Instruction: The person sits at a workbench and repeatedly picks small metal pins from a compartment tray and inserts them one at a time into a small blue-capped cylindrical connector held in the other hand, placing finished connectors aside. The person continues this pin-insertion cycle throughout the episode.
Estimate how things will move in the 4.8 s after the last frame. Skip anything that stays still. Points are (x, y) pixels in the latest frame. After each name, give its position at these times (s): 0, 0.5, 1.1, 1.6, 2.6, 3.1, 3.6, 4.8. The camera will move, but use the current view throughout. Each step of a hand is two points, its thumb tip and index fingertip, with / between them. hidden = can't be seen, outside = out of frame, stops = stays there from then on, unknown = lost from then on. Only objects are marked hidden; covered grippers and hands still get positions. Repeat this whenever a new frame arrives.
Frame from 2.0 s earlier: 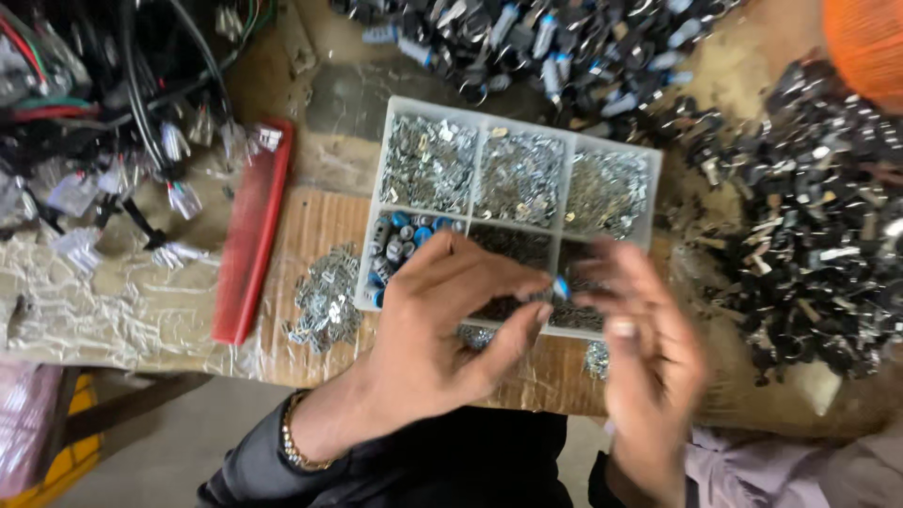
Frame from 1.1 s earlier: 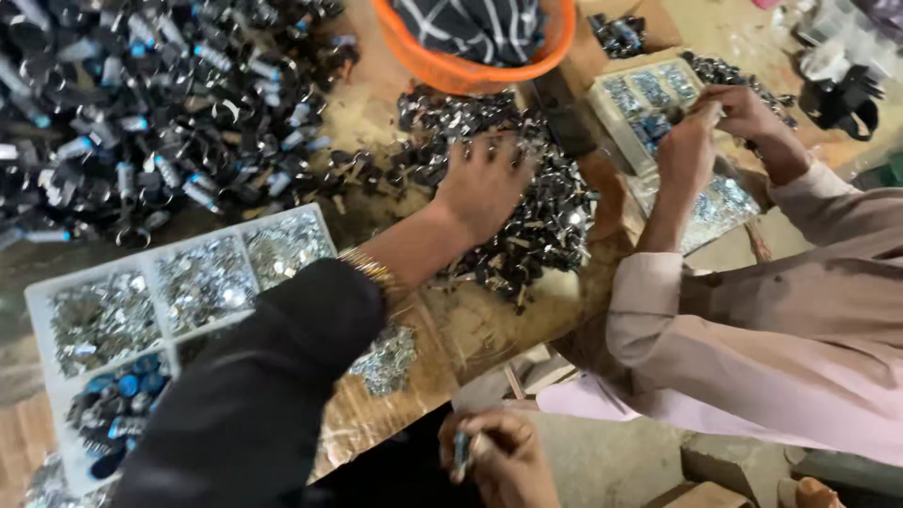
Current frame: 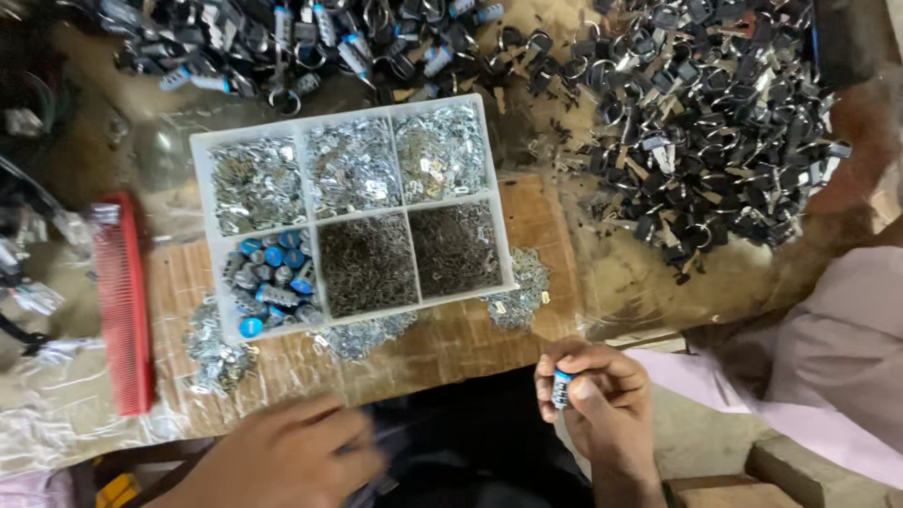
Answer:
blue-capped lock cylinder: (560, 388) (566, 423) (627, 385) (596, 372) (493, 440) (508, 449) (465, 440) (477, 439)
black-headed keys on a ring: hidden hidden (517, 407) (541, 325) stops
left hand: (375, 462)/(384, 442) (585, 175)/(587, 127) (473, 430)/(482, 408) (422, 402)/(431, 378) (424, 413)/(412, 365) (410, 420)/(403, 378) (423, 465)/(411, 456) (452, 460)/(445, 444)
right hand: (582, 390)/(570, 371) (587, 422)/(578, 402) (653, 392)/(643, 372) (618, 382)/(613, 363) (505, 471)/(501, 416) (505, 485)/(509, 420) (467, 470)/(468, 416) (475, 470)/(475, 422)

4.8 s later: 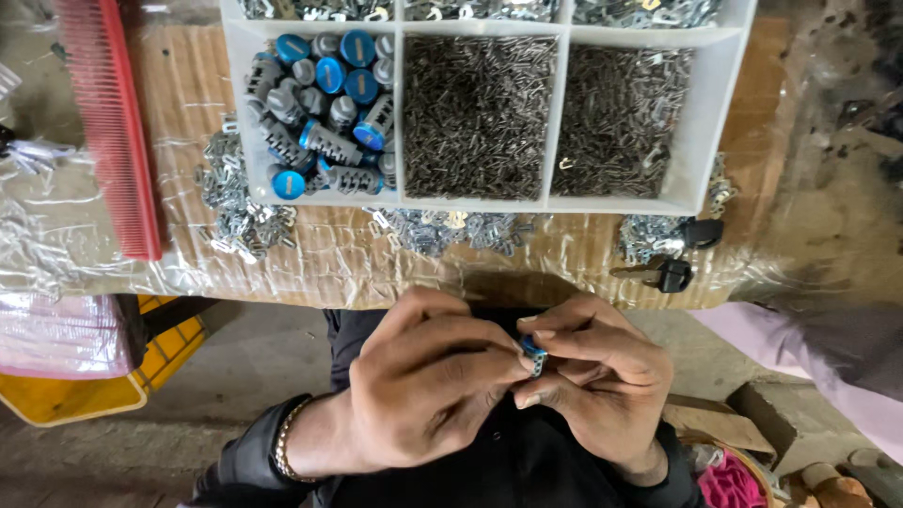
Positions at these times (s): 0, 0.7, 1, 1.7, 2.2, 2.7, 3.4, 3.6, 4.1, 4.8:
blue-capped lock cylinder: (535, 354) (546, 373) (546, 361) (509, 403) (612, 387) (551, 360) (460, 358) (472, 352) (453, 358) (525, 350)
left hand: (508, 376)/(510, 365) (466, 323)/(474, 313) (531, 372)/(527, 361) (509, 407)/(514, 363) (566, 307)/(570, 250) (491, 368)/(499, 364) (432, 388)/(416, 379) (437, 372)/(430, 365) (354, 315)/(330, 277) (502, 379)/(496, 367)
right hand: (524, 384)/(538, 337) (545, 391)/(554, 346) (542, 385)/(552, 341) (520, 418)/(523, 371) (608, 412)/(621, 360) (545, 388)/(563, 337) (464, 385)/(470, 331) (475, 386)/(480, 332) (453, 392)/(450, 334) (521, 377)/(528, 327)

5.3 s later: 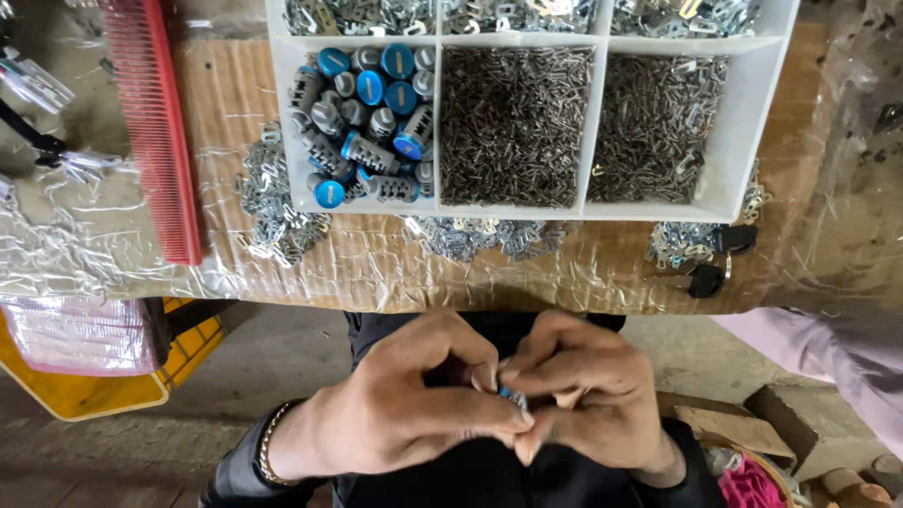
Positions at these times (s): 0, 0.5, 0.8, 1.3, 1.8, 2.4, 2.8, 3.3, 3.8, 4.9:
blue-capped lock cylinder: (514, 401) (603, 361) (611, 312) (580, 305) (733, 350) (758, 342) (500, 361) hidden hidden hidden
black-headed keys on a ring: (720, 261) (720, 261) (720, 261) (720, 261) (720, 261) (623, 376) (395, 357) hidden hidden hidden
left hand: (501, 426)/(520, 419) (502, 317)/(517, 288) (496, 338)/(495, 320) (511, 384)/(525, 358) (567, 328)/(580, 304) (589, 339)/(576, 305) (430, 366)/(414, 350) (456, 400)/(432, 379) (396, 196)/(437, 133) (553, 128)/(559, 88)
right hand: (535, 437)/(514, 379) (611, 375)/(611, 332) (589, 286)/(583, 250) (562, 273)/(553, 240) (733, 346)/(770, 320) (761, 344)/(774, 320) (514, 368)/(523, 349) (509, 436)/(523, 389) (539, 151)/(508, 82) (612, 138)/(634, 56)

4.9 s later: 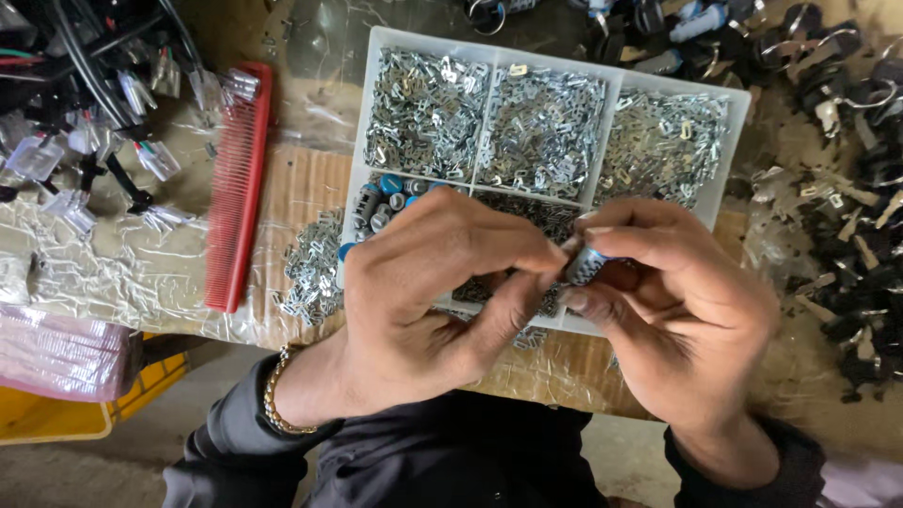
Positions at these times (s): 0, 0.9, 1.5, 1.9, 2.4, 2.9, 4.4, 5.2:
blue-capped lock cylinder: (584, 265) (581, 275) (570, 302) (596, 255) (579, 282) (594, 248) (568, 280) (636, 239)
left hand: (538, 277)/(545, 258) (544, 292)/(545, 276) (541, 292)/(540, 278) (527, 263)/(536, 246) (551, 288)/(541, 270) (544, 259)/(542, 239) (538, 296)/(534, 273) outside/(562, 502)
right hand: (580, 282)/(598, 234) (570, 298)/(599, 251) (564, 299)/(589, 265) (590, 268)/(620, 225) (568, 299)/(599, 267) (585, 273)/(619, 221) (564, 288)/(589, 271) (625, 277)/(656, 230)

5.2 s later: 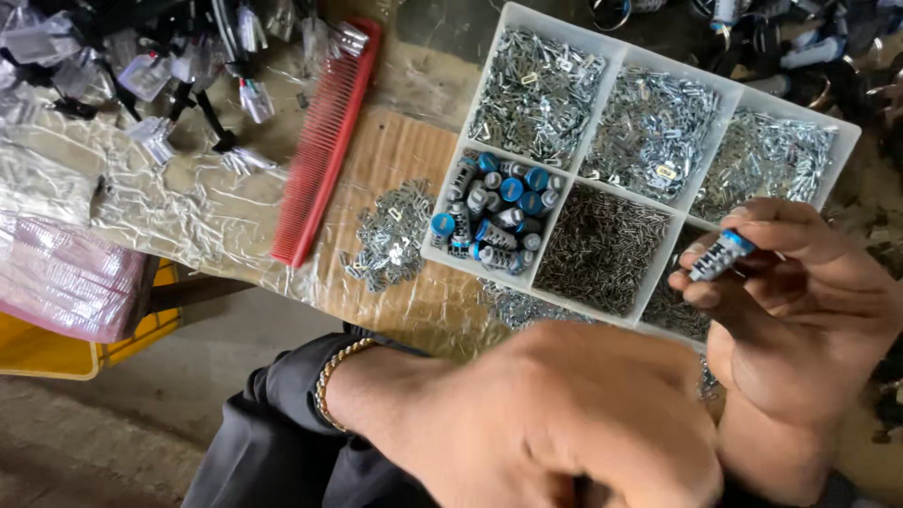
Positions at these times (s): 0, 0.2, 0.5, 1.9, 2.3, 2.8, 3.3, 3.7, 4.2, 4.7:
blue-capped lock cylinder: (720, 255) (731, 251) (726, 246) (691, 471) (709, 485) outside (762, 421) (746, 499) outside outside
black-headed keys on a ring: hidden hidden hidden hidden (469, 433) (807, 446) (720, 425) stops
left hand: outside/(651, 493) outside outside unknown
right hand: (701, 291)/(744, 249) (707, 279)/(755, 236) (702, 278)/(748, 239) (668, 488)/(713, 465) (689, 503)/(733, 487) outside (736, 441)/(800, 428) outside/(794, 494) outside outside

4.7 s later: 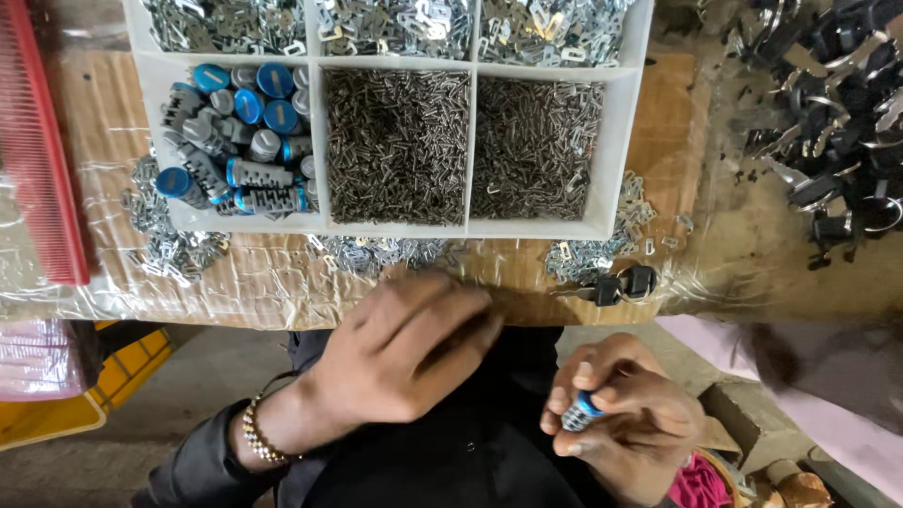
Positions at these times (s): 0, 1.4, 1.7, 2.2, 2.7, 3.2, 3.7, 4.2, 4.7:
blue-capped lock cylinder: (580, 412) (475, 397) (474, 402) (510, 376) (450, 356) (394, 384) (424, 387) (417, 388) (413, 388)
left hand: (469, 333)/(494, 309) (455, 421)/(439, 400) (479, 429)/(470, 378) (392, 365)/(400, 344) (391, 388)/(388, 376) (325, 360)/(277, 314) (317, 314)/(251, 255) (324, 318)/(244, 254) (293, 331)/(264, 298)
right hand: (558, 441)/(596, 397) (481, 425)/(482, 389) (500, 421)/(502, 383) (508, 402)/(521, 341) (453, 383)/(457, 345) (395, 420)/(393, 359) (426, 411)/(426, 355) (413, 410)/(414, 355) (412, 405)/(414, 350)

